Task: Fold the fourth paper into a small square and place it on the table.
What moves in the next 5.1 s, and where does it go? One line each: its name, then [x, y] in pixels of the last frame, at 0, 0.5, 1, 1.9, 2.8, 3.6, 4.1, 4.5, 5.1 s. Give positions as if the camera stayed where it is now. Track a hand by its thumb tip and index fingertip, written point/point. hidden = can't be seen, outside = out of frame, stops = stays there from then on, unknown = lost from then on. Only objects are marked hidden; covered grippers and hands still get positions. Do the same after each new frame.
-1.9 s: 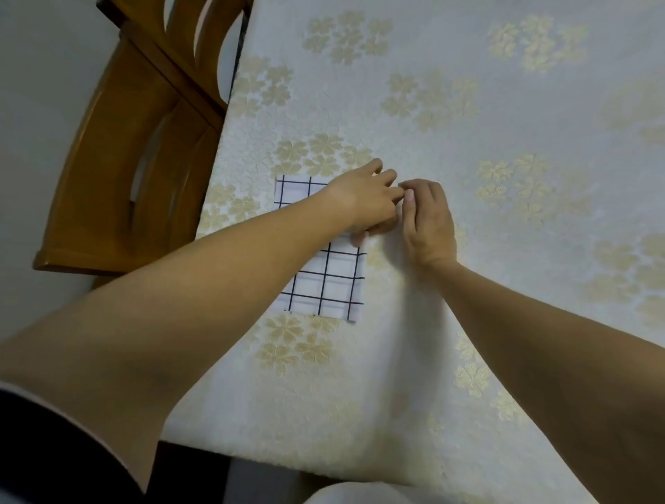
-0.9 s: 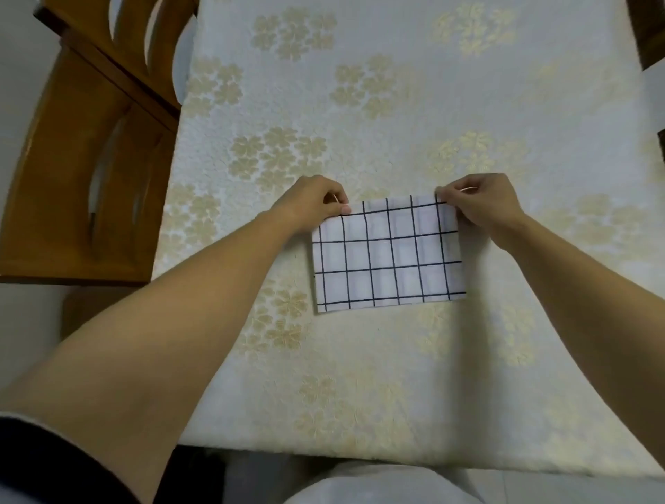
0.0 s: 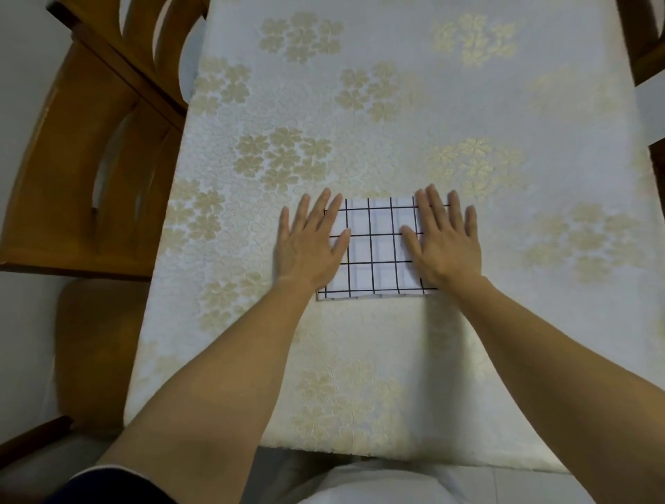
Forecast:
white grid-patterned napkin: [384, 247] [388, 249] [390, 247] [365, 243] [346, 246] [348, 246] [347, 240] stops
left hand: [345, 229]/[333, 194] [376, 248]/[367, 205] [384, 263]/[368, 205] [341, 221]/[326, 193] [331, 208]/[329, 225] [346, 231]/[340, 203] [382, 274]/[376, 236] [381, 278]/[365, 243] [391, 283]/[376, 239]
right hand: [407, 227]/[425, 193] [422, 214]/[457, 207] [430, 220]/[448, 238] [399, 210]/[403, 223] [359, 202]/[364, 202] [371, 204]/[385, 203] [376, 196]/[383, 194] [332, 245]/[320, 226] [345, 203]/[333, 175]

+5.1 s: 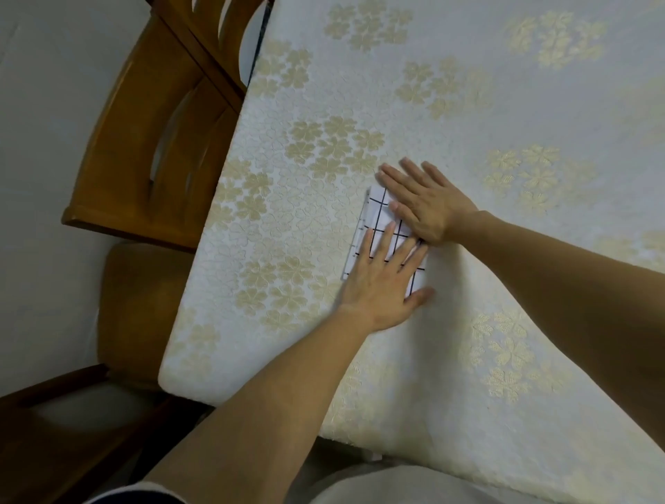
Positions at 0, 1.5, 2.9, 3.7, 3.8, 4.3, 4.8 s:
white grid-patterned napkin: [391, 237] [392, 245] [566, 390] outside outside hidden hidden
left hand: [431, 287]/[420, 239] [402, 244]/[407, 205] [513, 315]/[521, 334] outside outside unknown
right hand: [394, 200]/[384, 169] [439, 224]/[464, 222] outside outside unknown

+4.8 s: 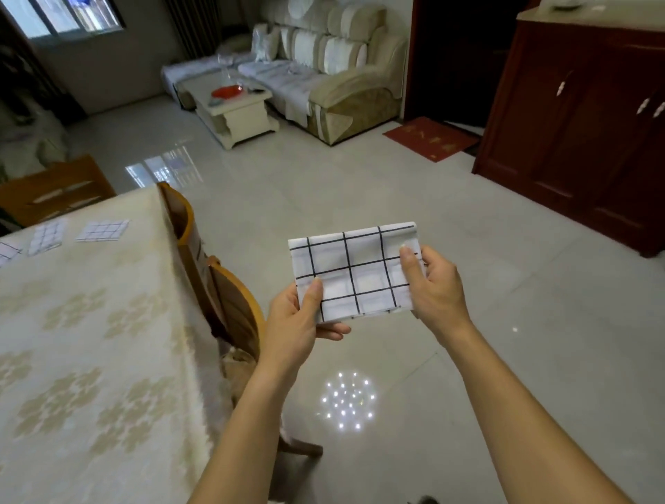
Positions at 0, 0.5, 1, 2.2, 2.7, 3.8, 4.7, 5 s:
white grid-patterned napkin: [357, 272] [375, 212] [344, 151] [217, 98] [168, 109] [105, 181] [141, 204] [145, 208]
left hand: [319, 278]/[329, 290] [348, 208]/[361, 216] [314, 140]/[325, 149] [199, 96]/[210, 107] [154, 104]/[165, 116] [102, 178]/[118, 182] [137, 201]/[129, 206] [135, 201]/[122, 210]
right hand: [401, 246]/[421, 277] [411, 187]/[432, 208] [364, 121]/[380, 147] [223, 75]/[232, 88] [172, 86]/[183, 102] [93, 164]/[99, 165] [131, 192]/[115, 192] [137, 199]/[120, 203]

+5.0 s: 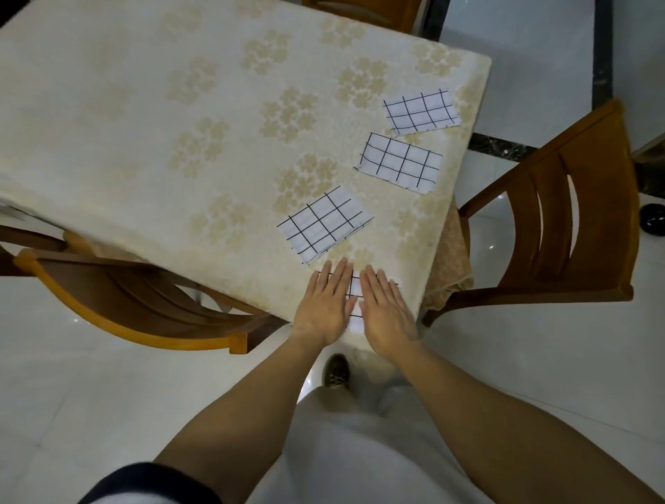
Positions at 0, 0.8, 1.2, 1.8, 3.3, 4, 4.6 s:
white grid-patterned napkin: [324, 223] [324, 223] [324, 223] [326, 220] [368, 231] stops
left hand: [353, 294]/[346, 263] [353, 297]/[346, 263] [354, 284]/[344, 250] [309, 234]/[290, 218] [360, 224]/[349, 193] [370, 156]/[367, 142] [342, 168]/[345, 167]
right hand: [363, 299]/[366, 269] [366, 306]/[382, 272] [366, 287]/[385, 259] [338, 230]/[341, 202] [373, 239]/[390, 208] [407, 181]/[419, 157] [401, 180]/[405, 169]

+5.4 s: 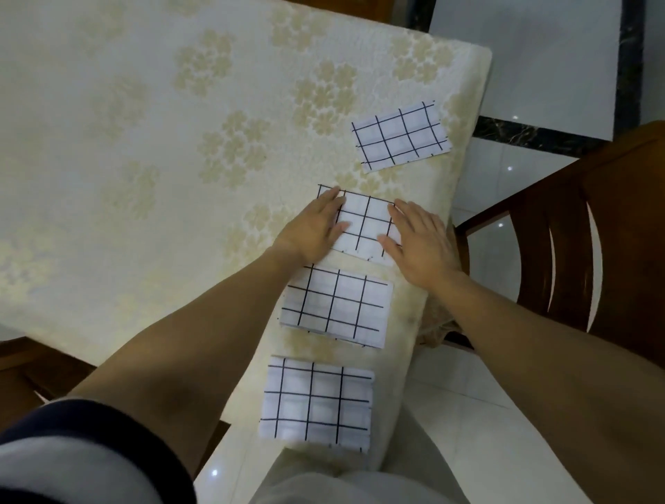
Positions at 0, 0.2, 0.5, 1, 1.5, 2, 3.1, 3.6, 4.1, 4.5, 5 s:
white grid-patterned napkin: [400, 136] [400, 136] [402, 136] [387, 144] [393, 137] [386, 142] [385, 156] [388, 147] [390, 149] [390, 149] [394, 142]
left hand: [344, 219]/[339, 197] [351, 164]/[343, 155] [366, 153]/[362, 134] [339, 141]/[344, 120] [379, 140]/[377, 116] [363, 139]/[362, 118] [373, 141]/[368, 118] [363, 131]/[344, 101] [346, 215]/[334, 183] [344, 185]/[341, 157] [354, 152]/[357, 136]
right hand: [383, 233]/[393, 206] [429, 168]/[439, 149] [424, 150]/[439, 132] [423, 151]/[423, 146] [401, 139]/[410, 109] [405, 139]/[412, 117] [389, 159]/[403, 130] [407, 155]/[430, 126] [360, 239]/[375, 202] [387, 197]/[395, 175] [404, 169]/[410, 146]

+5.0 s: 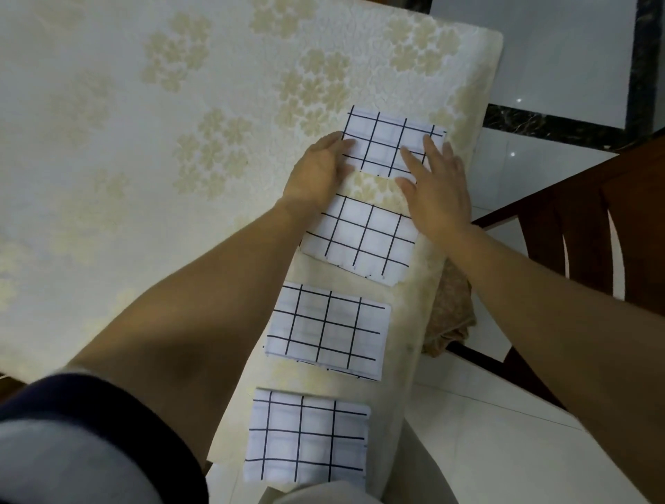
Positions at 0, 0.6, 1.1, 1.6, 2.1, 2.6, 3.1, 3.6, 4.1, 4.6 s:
white grid-patterned napkin: [309, 439] [309, 439] [309, 439] [309, 439] [309, 434] [315, 393] [317, 393] [315, 390] [313, 401] [317, 425]
white grid-patterned napkin: [327, 330] [327, 330] [323, 327] [341, 312] [336, 321] stops
left hand: [346, 158]/[349, 138] [338, 222]/[328, 189] [290, 295]/[266, 283] [301, 287]/[287, 269] [267, 403]/[256, 383] [263, 352]/[270, 347] [288, 388]/[290, 351] [293, 386]/[295, 348] [291, 408]/[294, 360] [277, 413]/[280, 370]
right hand: [402, 177]/[409, 149] [349, 259]/[354, 214] [313, 359]/[320, 299] [320, 348]/[328, 292] [281, 488]/[287, 411] [289, 435]/[303, 374] [311, 414]/[319, 368] [306, 410]/[322, 363] [307, 424]/[321, 372] [335, 437]/[359, 384]

